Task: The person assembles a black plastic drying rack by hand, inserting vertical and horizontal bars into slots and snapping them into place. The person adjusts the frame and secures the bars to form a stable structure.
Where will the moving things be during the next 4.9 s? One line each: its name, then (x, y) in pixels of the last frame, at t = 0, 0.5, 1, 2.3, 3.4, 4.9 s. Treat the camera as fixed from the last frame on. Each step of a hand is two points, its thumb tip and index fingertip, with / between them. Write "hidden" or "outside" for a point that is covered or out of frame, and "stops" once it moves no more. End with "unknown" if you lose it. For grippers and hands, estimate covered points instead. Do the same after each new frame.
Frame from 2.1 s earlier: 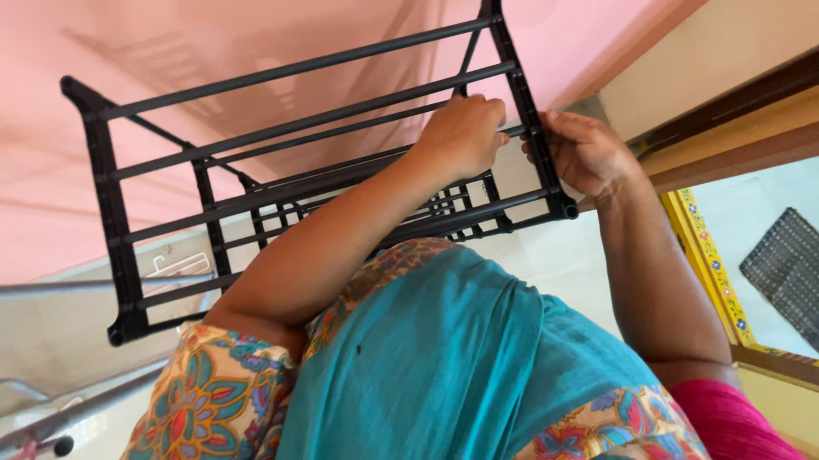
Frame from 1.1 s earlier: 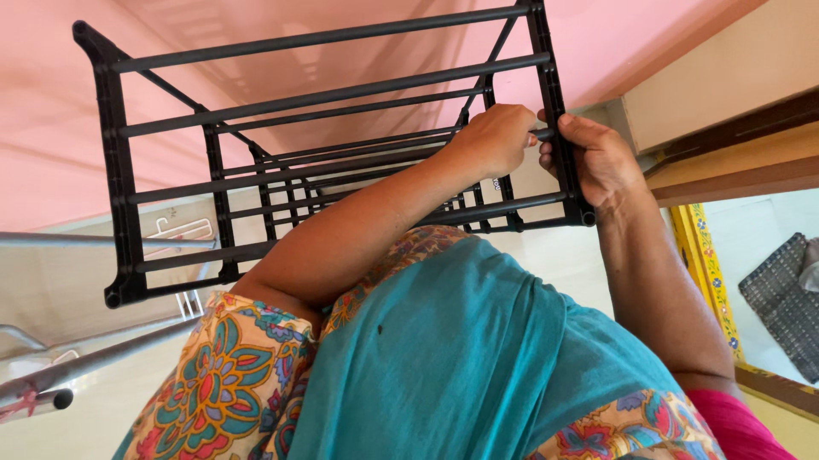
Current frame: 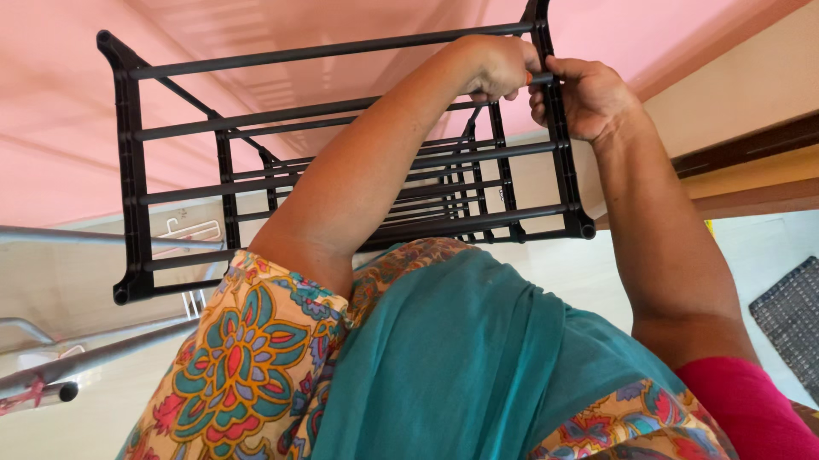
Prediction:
left hand: (522, 77)/(536, 78) (563, 71)/(551, 87) (551, 74)/(551, 84) (574, 62)/(534, 92) (530, 93)/(532, 101) (525, 81)/(525, 85)
right hand: (553, 57)/(537, 72) (568, 47)/(547, 68) (559, 56)/(539, 74) (562, 65)/(540, 83) (545, 65)/(533, 81) (557, 65)/(530, 78)

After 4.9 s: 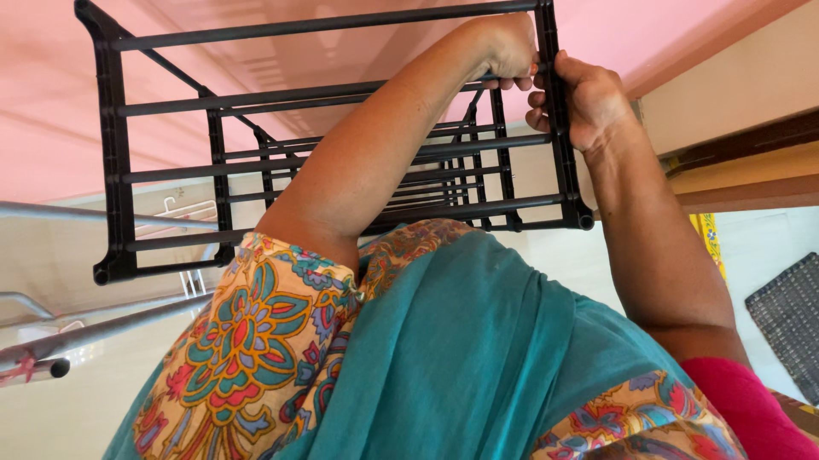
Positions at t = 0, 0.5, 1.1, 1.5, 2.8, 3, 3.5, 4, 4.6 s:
black plastic multi-tier rack: (335, 141) (343, 141) (336, 141) (339, 139) (388, 139) (384, 148) (370, 152) stops
left hand: (532, 67)/(532, 71) (530, 107)/(526, 104) (525, 137)/(515, 141) (524, 136)/(515, 139) (165, 69)/(107, 40) (170, 139)/(154, 121) (164, 139)/(163, 129) stops
right hand: (566, 51)/(537, 64) (587, 101)/(553, 109) (575, 120)/(554, 130) (579, 119)/(554, 127) (603, 134)/(595, 125) (589, 135)/(583, 125) (617, 119)/(582, 118) (568, 161)/(578, 108) (569, 144)/(581, 133)

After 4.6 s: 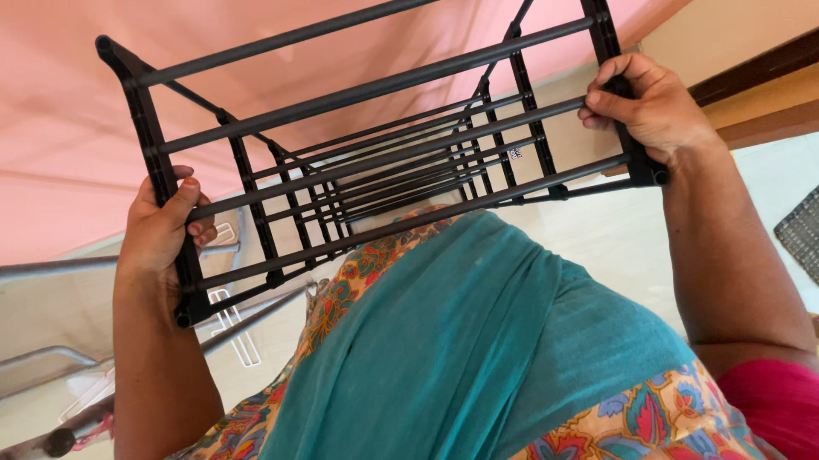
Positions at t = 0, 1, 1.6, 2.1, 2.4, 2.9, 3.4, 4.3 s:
black plastic multi-tier rack: (386, 148) (374, 155) (362, 155) (362, 148) (361, 147) (360, 140) (358, 135) (358, 143)
left hand: (192, 180)/(189, 171) (179, 191)/(175, 182) (161, 200)/(160, 196) (158, 188)/(159, 187) (159, 186)/(162, 185) (161, 185)/(164, 179) (161, 178)/(164, 174) (163, 179)/(164, 172)
right hand: (592, 95)/(603, 80) (626, 72)/(584, 74) (623, 90)/(571, 87) (629, 85)/(555, 155) (626, 83)/(570, 117) (614, 77)/(593, 53) (608, 76)/(589, 49) (576, 88)/(586, 58)

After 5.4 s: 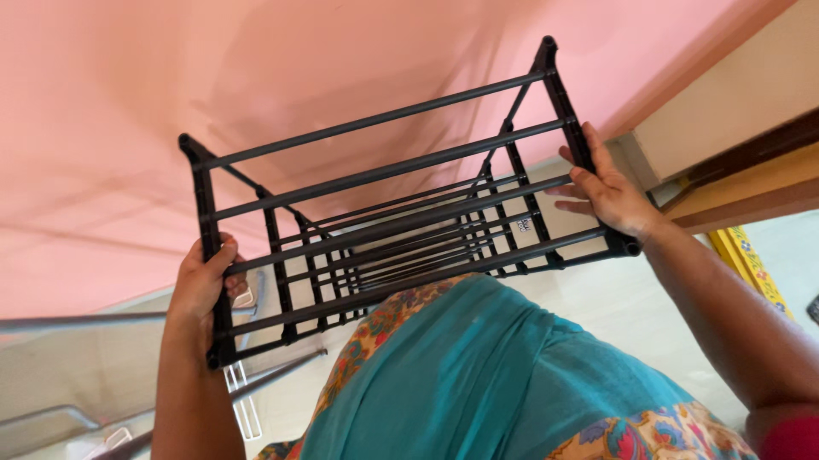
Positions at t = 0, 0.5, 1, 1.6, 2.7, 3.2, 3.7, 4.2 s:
black plastic multi-tier rack: (399, 212) (396, 209) (401, 210) (377, 207) (372, 206) (366, 210) (358, 207) (355, 200)
left hand: (233, 243)/(230, 241) (233, 239)/(227, 243) (227, 227)/(222, 235) (469, 208)/(467, 185) (530, 149)/(508, 152) (503, 124)/(488, 125) (504, 116)/(491, 122) (478, 67)/(474, 63)
right hand: (576, 170)/(590, 124) (575, 160)/(588, 108) (568, 159)/(586, 107) (579, 134)/(547, 143) (557, 130)/(546, 160) (527, 85)/(522, 124) (526, 83)/(518, 119) (521, 64)/(514, 109)

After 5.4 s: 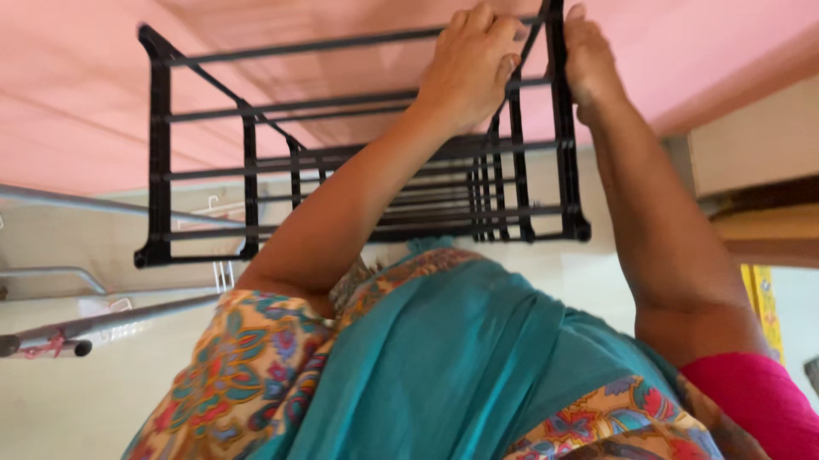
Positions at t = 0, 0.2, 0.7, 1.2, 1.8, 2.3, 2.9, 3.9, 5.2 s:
black plastic multi-tier rack: (363, 151) (352, 158) (342, 156) (347, 161) (372, 182) (390, 184) (337, 192) (385, 186) (387, 175)
left hand: (515, 58)/(517, 38) (518, 191)/(514, 177) (518, 232)/(514, 222) (517, 237)/(520, 211) (372, 221)/(375, 205) (196, 192)/(228, 192) (222, 206)/(236, 221) (217, 143)/(235, 141) (212, 106)/(232, 127)
right hand: (578, 10)/(553, 41) (580, 114)/(557, 122) (568, 172)/(537, 179) (563, 176)/(535, 181) (607, 185)/(613, 169) (307, 270)/(296, 242) (250, 262)/(260, 253) (241, 222)/(243, 201) (214, 148)/(221, 139)

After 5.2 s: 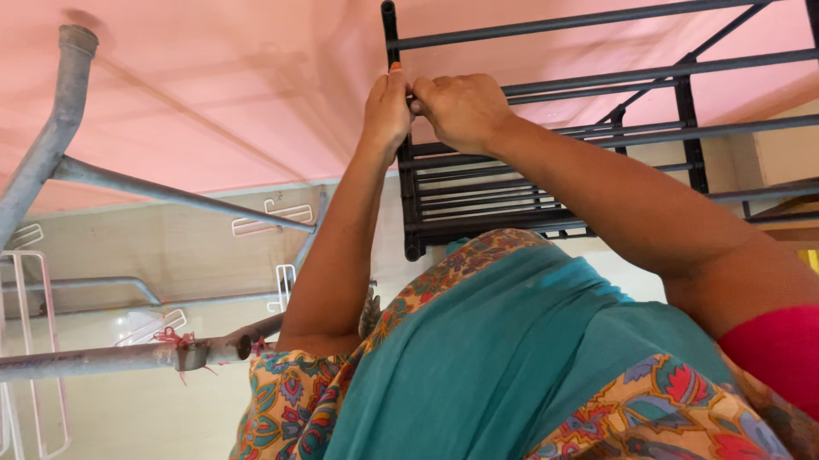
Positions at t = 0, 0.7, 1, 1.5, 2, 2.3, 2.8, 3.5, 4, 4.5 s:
black plastic multi-tier rack: (591, 130) (604, 121) (608, 113) (605, 110) (606, 112) (601, 94) (625, 104) (610, 128) (580, 131) (528, 150)
left hand: (397, 68)/(410, 91) (398, 33)/(407, 61) (406, 16)/(417, 50) (400, 23)/(413, 47) (403, 23)/(409, 50) (414, 50)/(402, 53) (415, 55)/(423, 72) (417, 97)/(426, 103) (395, 125)/(401, 124) (329, 148)/(320, 136)
right hand: (420, 105)/(424, 97) (436, 36)/(437, 28) (420, 39)/(424, 21) (416, 31)/(424, 30) (420, 39)/(418, 30) (445, 74)/(435, 34) (448, 76)/(447, 71) (626, 97)/(625, 68) (722, 144)/(722, 128) (725, 132)/(714, 124)

